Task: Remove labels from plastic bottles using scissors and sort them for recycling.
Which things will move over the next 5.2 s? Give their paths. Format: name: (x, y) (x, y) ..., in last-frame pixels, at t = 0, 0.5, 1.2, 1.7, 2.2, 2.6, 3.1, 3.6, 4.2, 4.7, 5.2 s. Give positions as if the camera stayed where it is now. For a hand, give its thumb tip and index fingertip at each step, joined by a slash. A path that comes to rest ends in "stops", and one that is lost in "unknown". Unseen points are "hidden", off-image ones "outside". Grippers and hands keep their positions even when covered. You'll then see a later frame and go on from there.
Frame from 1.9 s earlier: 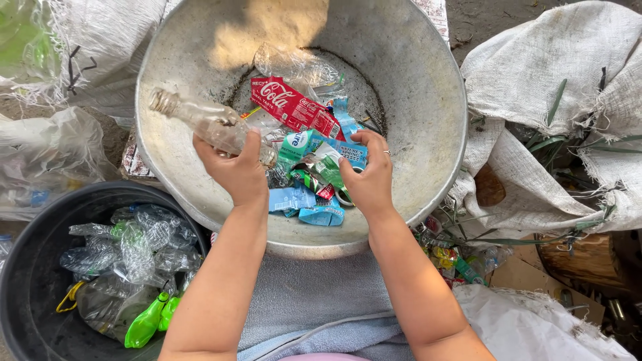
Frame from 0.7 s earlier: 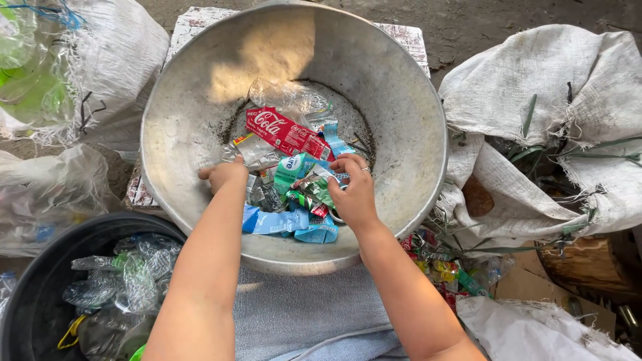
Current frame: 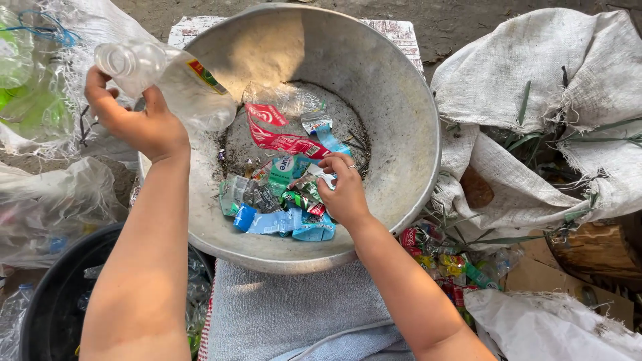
clear bottle with green Datu Puti label: (176, 82) (241, 170) (317, 127) (336, 130) (310, 127) (281, 150) (300, 144) (308, 144) stops
red Coca-Cola label: (281, 136) (225, 133) stops
left hand: (149, 92)/(103, 63) (224, 139)/(213, 128) (295, 161)/(297, 150) (317, 186)/(301, 147) (289, 159)/(247, 126) (282, 154)/(246, 127) (295, 162)/(301, 147) (303, 166)/(311, 165) stops
right hand: (319, 181)/(319, 169) (282, 216)/(293, 150) (329, 164)/(355, 135) (348, 160)/(369, 143) (329, 168)/(359, 131) (299, 183)/(323, 127) (299, 165)/(328, 122) (306, 167)/(329, 124) (307, 171)/(324, 128) (309, 166)/(323, 129) (309, 164)/(324, 134)

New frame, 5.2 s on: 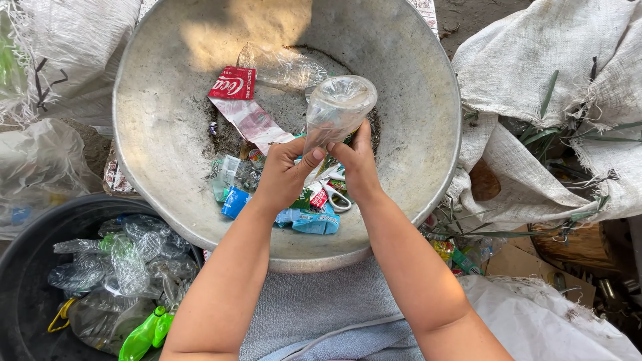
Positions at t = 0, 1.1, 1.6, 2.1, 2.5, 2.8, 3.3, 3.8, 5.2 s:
clear bottle with green Datu Puti label: (334, 124) (332, 120) (317, 120) (314, 120) (317, 124) (317, 124) (315, 126) (318, 128) (296, 128)
left hand: (320, 147)/(328, 150) (318, 147)/(326, 153) (304, 140)/(318, 127) (298, 138)/(316, 126) (307, 144)/(320, 131) (307, 144)/(319, 130) (306, 144)/(317, 130) (311, 149)/(322, 141) (269, 132)/(293, 116)
right hand: (325, 149)/(341, 115) (321, 150)/(338, 117) (321, 144)/(325, 111) (325, 142)/(319, 117) (322, 144)/(324, 116) (323, 143)/(326, 114) (319, 145)/(336, 106) (320, 148)/(341, 105) (326, 142)/(347, 103)

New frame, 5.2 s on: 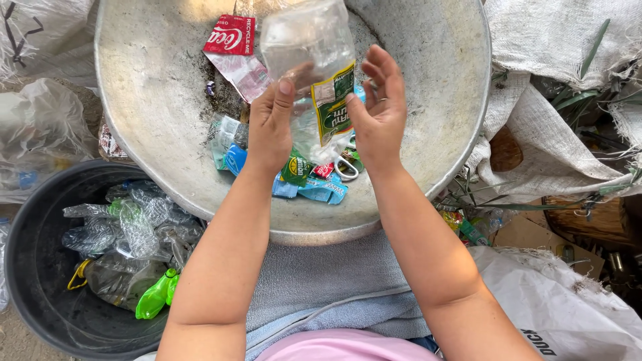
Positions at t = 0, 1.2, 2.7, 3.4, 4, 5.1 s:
clear bottle with green Datu Puti label: (316, 80) (338, 103) (346, 90) (348, 88) (347, 85) (347, 82)
left hand: (286, 83)/(312, 67) (266, 87)/(322, 74) (323, 98)/(318, 75) stops
right hand: (348, 100)/(375, 53) (378, 81)/(382, 86) (373, 85)/(378, 85) (373, 89)/(378, 83) (382, 91)/(378, 85) (381, 86)/(379, 85)

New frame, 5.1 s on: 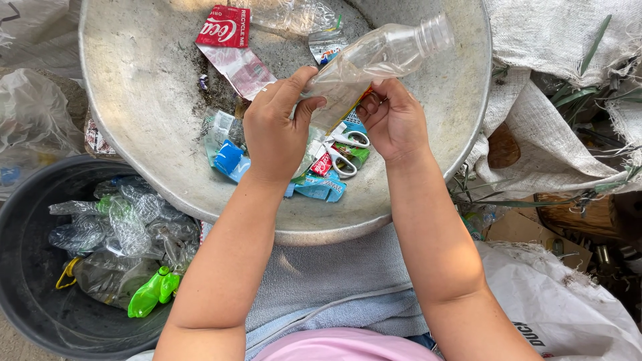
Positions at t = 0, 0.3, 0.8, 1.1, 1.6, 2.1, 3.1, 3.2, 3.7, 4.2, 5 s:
clear bottle with green Datu Puti label: (346, 80) (344, 78) (345, 80) (344, 78) (343, 81) (342, 77) (347, 94) (345, 90) (342, 82) (329, 77) (332, 77)
left hand: (322, 98)/(314, 70) (320, 97)/(311, 70) (322, 99)/(314, 70) (320, 97)/(314, 69) (319, 99)/(310, 70) (324, 95)/(314, 72) (331, 104)/(328, 88) (330, 101)/(325, 84) (327, 96)/(316, 79) (310, 88)/(293, 70) (317, 92)/(298, 74)
right hand: (380, 85)/(378, 84) (375, 87)/(376, 86) (381, 82)/(380, 84) (378, 84)/(378, 83) (374, 88)/(377, 89) (373, 78)/(372, 81) (385, 81)/(373, 85) (384, 82)/(374, 85) (374, 85)/(369, 90) (366, 88)/(363, 89) (366, 82)/(368, 93)

